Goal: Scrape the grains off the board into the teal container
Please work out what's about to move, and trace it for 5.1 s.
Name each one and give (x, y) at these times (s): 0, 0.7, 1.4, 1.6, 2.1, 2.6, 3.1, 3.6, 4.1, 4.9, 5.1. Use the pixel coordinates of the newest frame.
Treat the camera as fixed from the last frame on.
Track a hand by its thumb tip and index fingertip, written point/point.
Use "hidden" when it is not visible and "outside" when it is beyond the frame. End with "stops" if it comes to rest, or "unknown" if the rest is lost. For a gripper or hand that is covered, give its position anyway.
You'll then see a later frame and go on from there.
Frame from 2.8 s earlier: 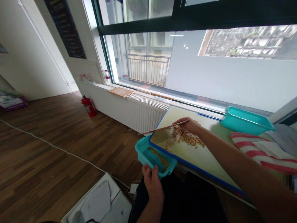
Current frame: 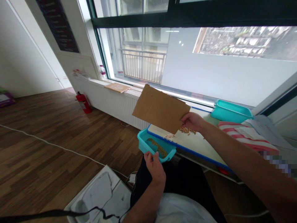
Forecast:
brown cardboard sheet: (161, 110) (220, 146) (193, 148) (189, 151) (182, 155) (176, 129) (163, 128) (168, 133) (167, 142) (162, 138) (167, 142)
left hand: (156, 152)/(157, 156) (158, 152)/(158, 158) (160, 153)/(161, 159) (160, 153)/(161, 159) (160, 152)/(162, 159) (159, 151)/(159, 159) (158, 151)/(158, 158) (157, 151)/(158, 157) (156, 151)/(157, 157) stops
right hand: (183, 121)/(178, 116) (232, 173)/(231, 173) (204, 176)/(202, 174) (198, 180)/(195, 166) (193, 186)/(188, 169) (188, 150)/(185, 140) (179, 147)/(174, 138) (187, 154)/(181, 145) (187, 164)/(181, 152) (184, 148)/(176, 142) (189, 148)/(181, 143)

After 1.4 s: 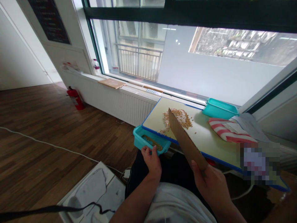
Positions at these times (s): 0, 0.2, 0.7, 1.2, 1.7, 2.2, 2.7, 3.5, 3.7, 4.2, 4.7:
brown cardboard sheet: (185, 141) (181, 143) (174, 146) (169, 123) (157, 123) (162, 127) (161, 135) (157, 132) (161, 135) (167, 132) (168, 134)
left hand: (154, 146)/(155, 152) (155, 146)/(156, 152) (155, 146)/(156, 152) (153, 145)/(153, 152) (152, 145)/(153, 152) (151, 145)/(152, 151) (150, 144)/(151, 151) (149, 144)/(149, 150) (149, 145)/(149, 151) (150, 145)/(150, 151) (151, 145)/(151, 153)
right hand: (193, 164)/(192, 163) (188, 167)/(186, 156) (183, 172)/(179, 158) (180, 142)/(177, 133) (172, 140)/(167, 132) (179, 146)/(174, 137) (179, 155)/(174, 144) (177, 141)/(169, 136) (181, 141)/(174, 137) (187, 142)/(179, 136) (189, 146)/(180, 139)

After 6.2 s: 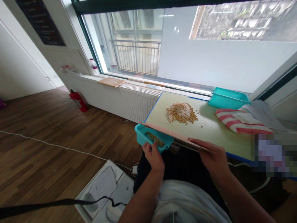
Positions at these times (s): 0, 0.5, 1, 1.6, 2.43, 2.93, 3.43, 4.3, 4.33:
brown cardboard sheet: (174, 137) (180, 139) (186, 141) (193, 143) (196, 143) (190, 143) (188, 141) (193, 99) (193, 98)
left hand: (154, 142)/(155, 150) (154, 143)/(155, 149) (154, 142)/(154, 149) (154, 142)/(155, 148) (154, 142)/(155, 149) (154, 142)/(154, 149) (154, 142)/(154, 148) (150, 142)/(149, 144) (149, 142)/(149, 144)
right hand: (198, 147)/(189, 140) (202, 149)/(195, 142) unknown

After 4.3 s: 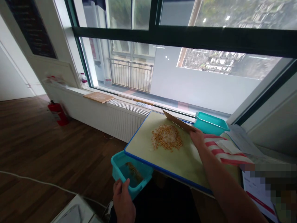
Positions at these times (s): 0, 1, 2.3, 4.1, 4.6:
brown cardboard sheet: (179, 122) hidden (143, 128) (178, 115) (168, 113)
teal plastic container with grains: (132, 172) (132, 172) (140, 178) (99, 158) (107, 146)
left hand: (127, 178)/(127, 180) (126, 178)/(124, 178) (138, 188)/(139, 188) (88, 167)/(86, 163) (93, 155)/(92, 149)

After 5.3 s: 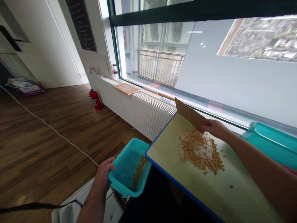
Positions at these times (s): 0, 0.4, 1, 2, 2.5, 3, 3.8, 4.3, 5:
brown cardboard sheet: (192, 116) (190, 118) (188, 121) (185, 132) (180, 141) (177, 150) (175, 162) (188, 150) (215, 167)
teal plastic container with grains: (132, 167) (134, 170) (136, 168) (142, 174) (144, 179) (147, 180) (150, 182) (151, 180) (149, 175)
left hand: (116, 167)/(121, 160) (118, 169)/(123, 163) (121, 168)/(124, 165) (125, 181)/(129, 169) (126, 189)/(129, 177) unknown

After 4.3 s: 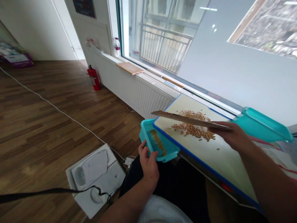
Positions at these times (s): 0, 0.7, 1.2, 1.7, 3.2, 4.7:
brown cardboard sheet: (191, 121) (211, 132) (202, 126) (200, 125) (188, 127) (160, 114)
left hand: (154, 152)/(154, 155) (157, 149)/(155, 153) (158, 148)/(156, 153) (158, 148)/(156, 153) (161, 152)/(160, 157) (154, 147)/(153, 150)
right hand: (209, 130)/(205, 124) (220, 155)/(220, 157) (211, 143)/(213, 147) (208, 143)/(211, 149) (191, 142)/(196, 154) (180, 121)/(176, 115)

